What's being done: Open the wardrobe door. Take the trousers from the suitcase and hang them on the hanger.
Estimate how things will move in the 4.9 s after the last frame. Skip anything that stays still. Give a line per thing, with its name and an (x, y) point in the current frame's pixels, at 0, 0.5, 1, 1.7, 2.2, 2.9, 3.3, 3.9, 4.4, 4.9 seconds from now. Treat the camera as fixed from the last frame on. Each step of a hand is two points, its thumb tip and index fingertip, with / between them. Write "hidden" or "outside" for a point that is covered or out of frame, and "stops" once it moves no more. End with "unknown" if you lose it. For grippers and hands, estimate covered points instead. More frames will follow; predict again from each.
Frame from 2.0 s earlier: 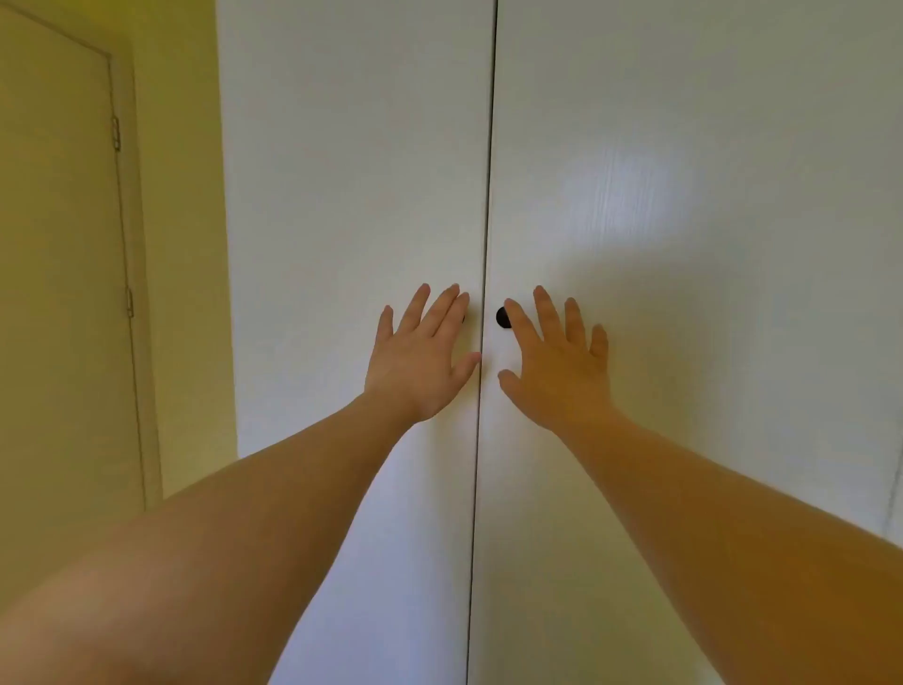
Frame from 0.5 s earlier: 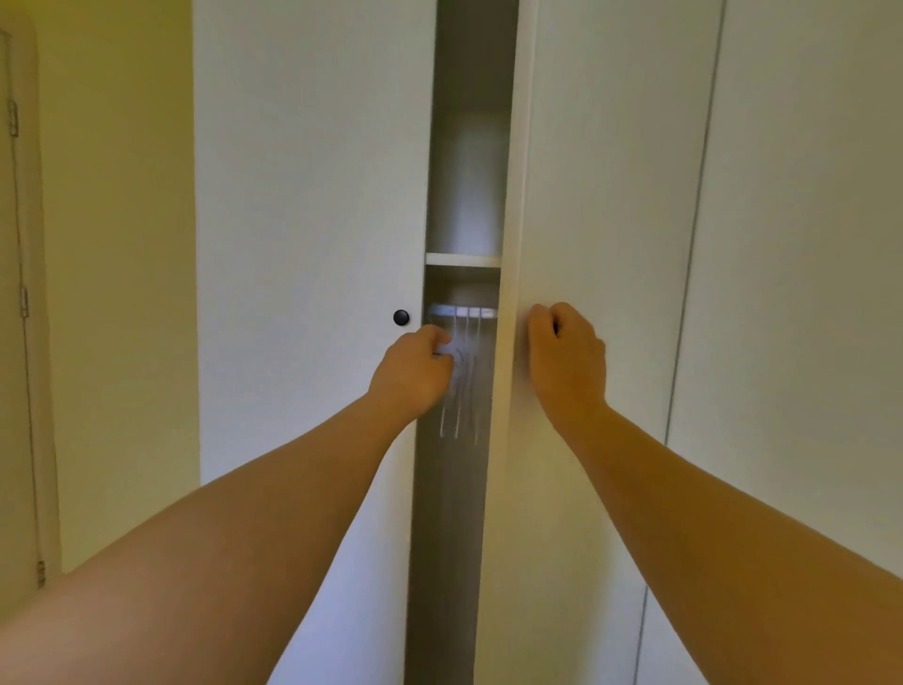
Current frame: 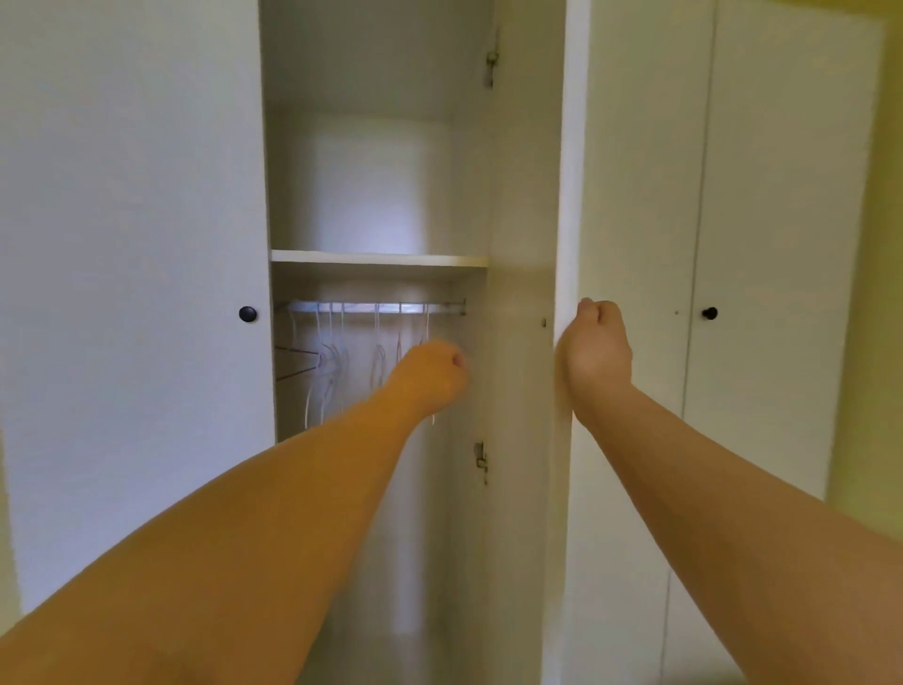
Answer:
white wardrobe door: (539, 339) (556, 401) (626, 346) (626, 346) hidden hidden hidden hidden hidden hidden
white wardrobe door: (134, 325) (134, 325) (134, 325) (147, 335) (110, 376) outside outside outside outside hidden
left hand: (456, 364)/(464, 372) (451, 357)/(460, 365) (313, 368)/(322, 368) (287, 394)/(284, 388) (203, 404)/(207, 405) outside outside outside unknown
right hand: (595, 303)/(574, 315) (539, 301)/(537, 261) (370, 348)/(369, 353) (319, 390)/(318, 395) (220, 395)/(209, 404) outside outside outside unknown

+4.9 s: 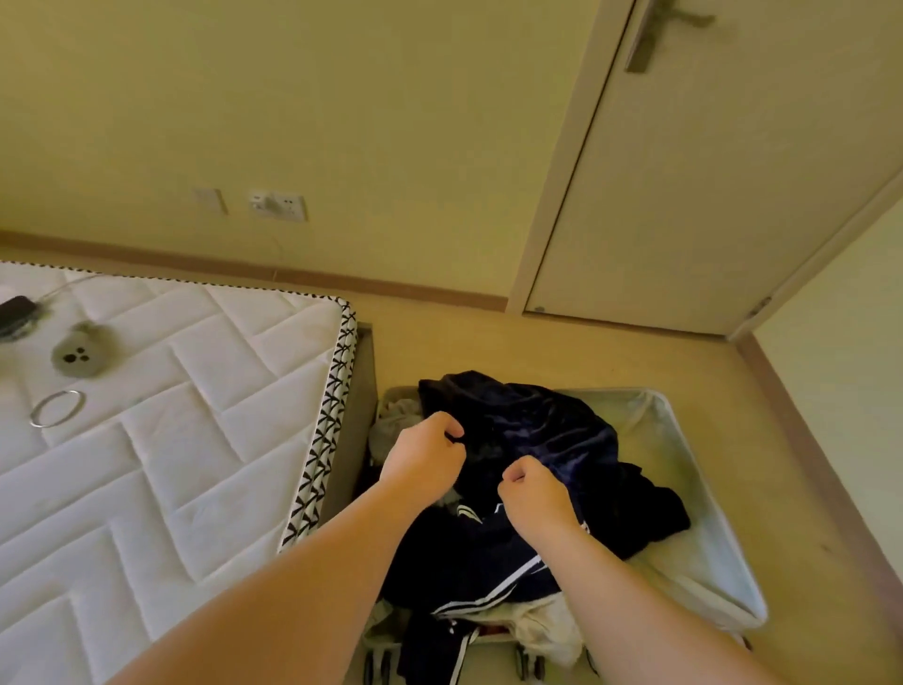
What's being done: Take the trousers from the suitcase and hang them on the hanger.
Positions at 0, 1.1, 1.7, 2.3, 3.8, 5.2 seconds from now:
navy trousers with white stripes: (473, 572) (479, 549) (443, 489) (458, 476) (460, 303) hidden
left hand: (454, 436)/(461, 423) (460, 508)/(461, 508) (434, 381)/(443, 383) (424, 388)/(432, 386) outside unknown
right hand: (509, 479)/(501, 478) (489, 499)/(488, 499) (472, 431)/(475, 425) (490, 390)/(524, 373) (574, 238)/(584, 216) unknown

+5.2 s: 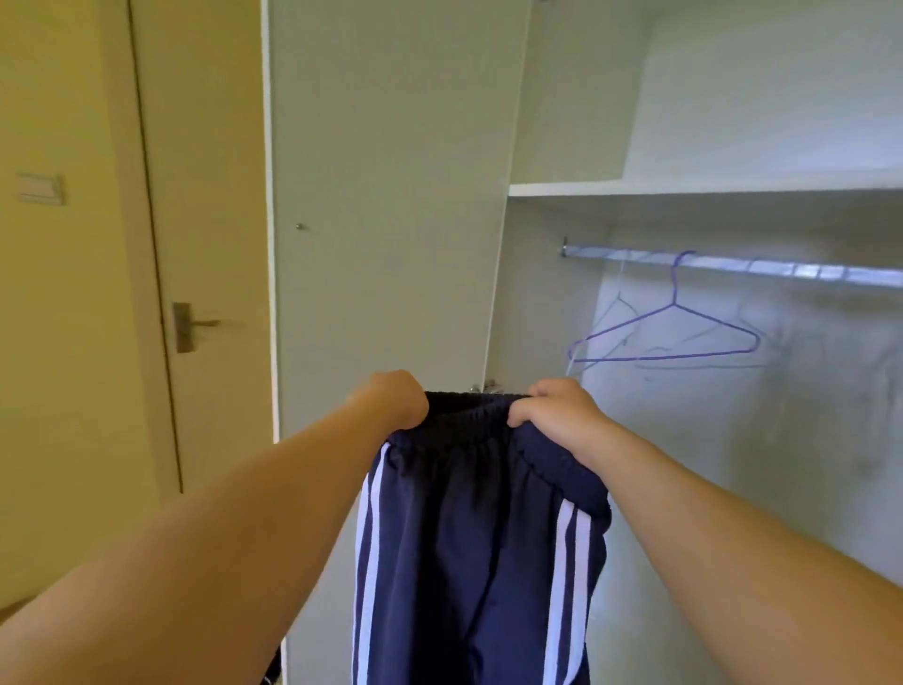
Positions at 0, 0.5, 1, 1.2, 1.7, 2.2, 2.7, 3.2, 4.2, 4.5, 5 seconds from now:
navy trousers with white stripes: (477, 544) (598, 456) (667, 446) (681, 440) (696, 444) (675, 450) (699, 458) (652, 436) (541, 389) (544, 398) (551, 390)
white wire hanger: (610, 325) (610, 325) (610, 325) (610, 325) (610, 325) (610, 325) (610, 325) (610, 325) (617, 315) (611, 314) (635, 321)
bunch of pale wire hangers: (797, 374) (797, 374) (797, 374) (805, 350) (807, 358) (798, 359) (810, 371) (835, 388) stops
left hand: (403, 400)/(402, 415) (572, 353)/(582, 346) (662, 348)/(684, 339) (671, 355)/(687, 346) (687, 359)/(699, 348) (677, 362)/(693, 351) (700, 364)/(711, 353) (634, 335)/(631, 323) (550, 333)/(550, 327) (546, 334)/(537, 323) (564, 340)/(572, 338)
right hand: (508, 419)/(527, 412) (644, 386)/(666, 384) (768, 377)/(764, 376) (763, 377)/(785, 363) (799, 360)/(790, 365) (780, 367)/(781, 357) (813, 377)/(814, 367) (712, 326)/(707, 317) (582, 326)/(578, 328) (563, 320)/(563, 324) (584, 333)/(584, 332)

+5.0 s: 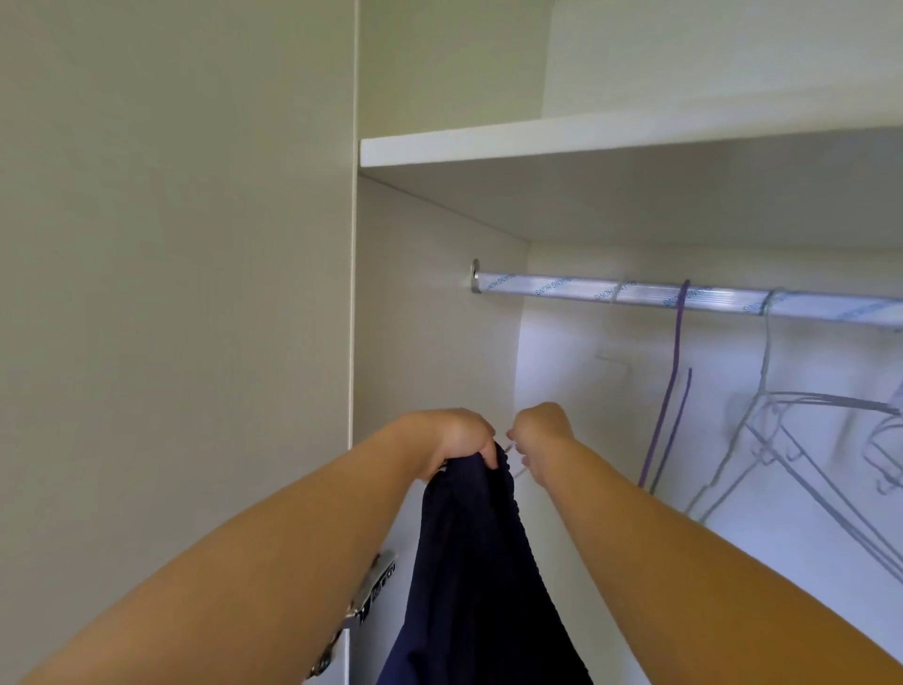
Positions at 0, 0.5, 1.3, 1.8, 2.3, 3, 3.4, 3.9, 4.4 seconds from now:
navy trousers with white stripes: (480, 586) outside hidden hidden hidden hidden hidden hidden hidden
white wire hanger: (586, 395) (587, 398) outside hidden hidden hidden hidden hidden hidden
left hand: (492, 467)/(502, 453) (509, 522)/(519, 506) outside unknown
right hand: (517, 431)/(514, 426) (537, 441)/(531, 421) unknown

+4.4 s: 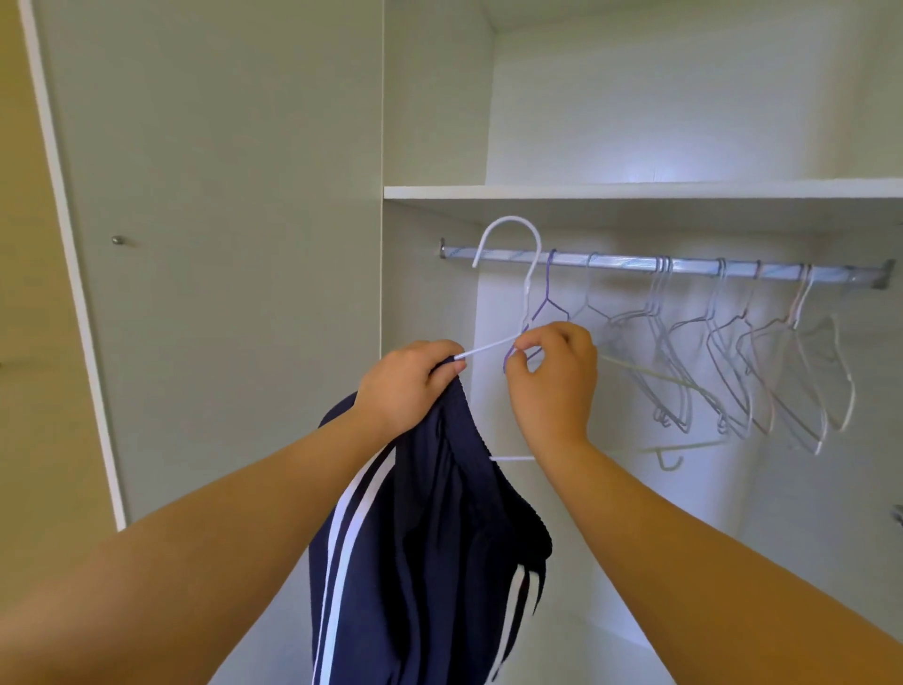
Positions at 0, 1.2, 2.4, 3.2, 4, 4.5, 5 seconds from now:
navy trousers with white stripes: (423, 544) (360, 516) (429, 542) (491, 551) (436, 418) (450, 357) (443, 377)
white wire hanger: (525, 388) (389, 327) (449, 397) (482, 410) (462, 317) (465, 267) (456, 290)
left hand: (457, 352)/(460, 358) (321, 315)/(297, 324) (384, 386)/(380, 401) (485, 412)/(499, 426) (447, 317)/(445, 305) (452, 273)/(455, 265) (445, 298)/(453, 299)
right hand: (520, 357)/(512, 350) (480, 441)/(496, 438) (468, 409)/(469, 397) (482, 432)/(477, 431) (502, 316)/(502, 314) (477, 287)/(474, 288) (473, 300)/(472, 298)

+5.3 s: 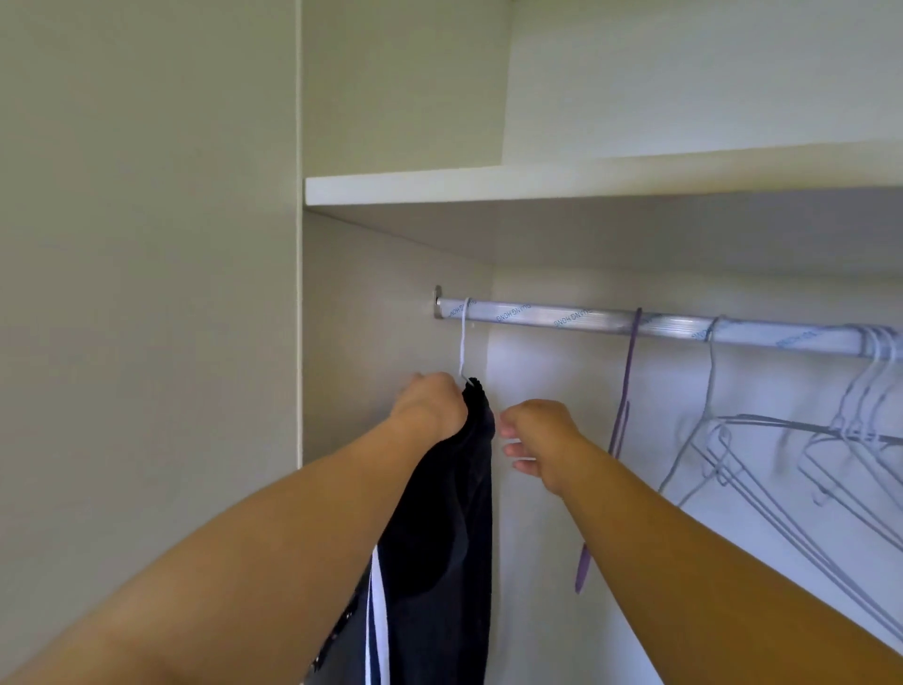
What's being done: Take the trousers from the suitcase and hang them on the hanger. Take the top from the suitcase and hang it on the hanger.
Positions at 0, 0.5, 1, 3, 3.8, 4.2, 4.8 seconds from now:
navy trousers with white stripes: (430, 551) outside stops
white wire hanger: (460, 386) (460, 415) (460, 415) hidden hidden hidden hidden
left hand: (449, 396)/(450, 398) outside unknown
right hand: (502, 426)/(502, 428) outside unknown

